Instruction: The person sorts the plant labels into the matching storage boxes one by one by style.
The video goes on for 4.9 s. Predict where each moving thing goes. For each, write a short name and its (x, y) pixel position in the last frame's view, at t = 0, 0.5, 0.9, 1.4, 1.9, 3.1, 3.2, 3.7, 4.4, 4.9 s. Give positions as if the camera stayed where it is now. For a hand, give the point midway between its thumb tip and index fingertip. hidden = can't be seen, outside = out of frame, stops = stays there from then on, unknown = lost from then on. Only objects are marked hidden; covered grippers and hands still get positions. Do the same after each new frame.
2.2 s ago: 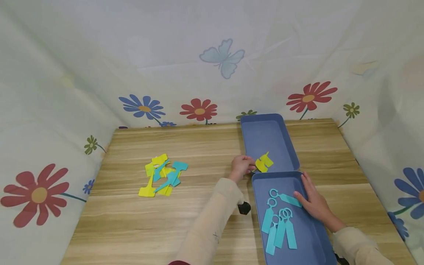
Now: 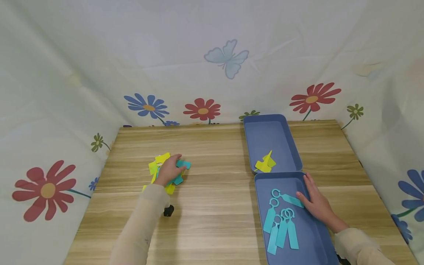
teal T-shaped plant label: (184, 166) (184, 166) (185, 165) (188, 165) (189, 171) (212, 170) (216, 167) (236, 159) (253, 154) (258, 158)
left hand: (181, 160) (180, 163) (182, 163) (185, 162) (182, 163) (203, 162) (205, 160) (223, 154) (241, 155) (246, 158)

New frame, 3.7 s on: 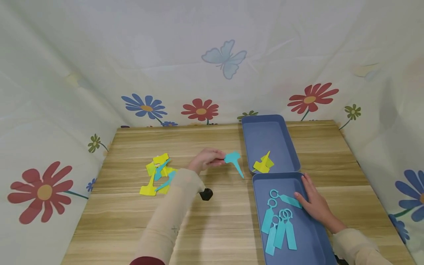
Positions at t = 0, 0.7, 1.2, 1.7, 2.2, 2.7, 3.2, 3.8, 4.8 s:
teal T-shaped plant label: (234, 160) (251, 155) (256, 159) (258, 162) stops
left hand: (221, 155) (239, 156) (245, 158) (247, 161) (240, 161) (209, 156) (184, 159) (173, 172) (172, 174)

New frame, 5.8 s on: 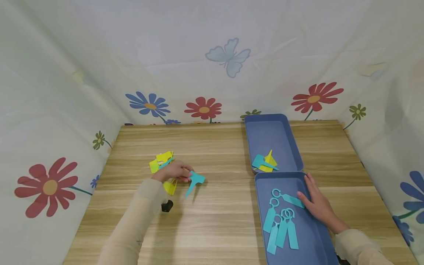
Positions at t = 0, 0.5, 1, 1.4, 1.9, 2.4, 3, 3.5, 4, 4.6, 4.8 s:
teal T-shaped plant label: (195, 180) (212, 173) (232, 162) (244, 154) (255, 149) (260, 153) (263, 160) stops
left hand: (189, 171) (203, 166) (221, 159) (232, 153) (241, 149) (248, 155) (253, 162) (253, 157) (227, 142) (181, 140) (170, 146)

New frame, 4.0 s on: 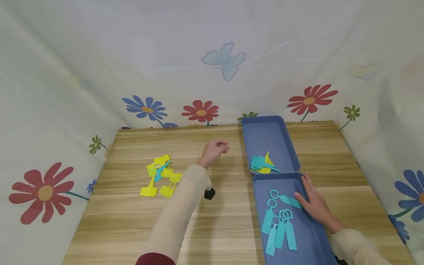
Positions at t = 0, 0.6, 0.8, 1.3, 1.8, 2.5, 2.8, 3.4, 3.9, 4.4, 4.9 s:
yellow T-shaped plant label: (161, 160) (161, 160) (161, 160) (161, 160) (165, 160) (163, 162) (162, 165) (156, 156) (161, 145) (180, 140) (205, 142)
left hand: (225, 145) (179, 143) (167, 149) (155, 157) (159, 160) (155, 161) (153, 161) (145, 154) (151, 145) (169, 140) (192, 141)

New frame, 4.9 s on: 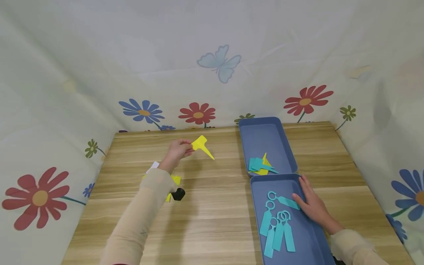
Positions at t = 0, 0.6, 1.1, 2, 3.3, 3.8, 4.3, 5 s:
yellow T-shaped plant label: (201, 144) (228, 148) (244, 156) (258, 164) stops
left hand: (189, 144) (215, 148) (231, 156) (246, 165) (188, 151) (164, 157) (148, 170) (147, 178)

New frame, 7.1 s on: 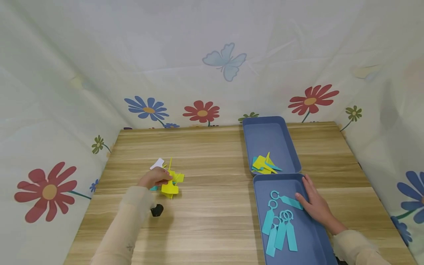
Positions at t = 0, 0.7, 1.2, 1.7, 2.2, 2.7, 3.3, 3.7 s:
yellow T-shaped plant label: (170, 188) (194, 183) (217, 174) (240, 164) (257, 159) (261, 161) stops
left hand: (168, 176) (190, 172) (209, 163) (226, 157) (239, 156) (250, 164) (246, 159) (227, 150)

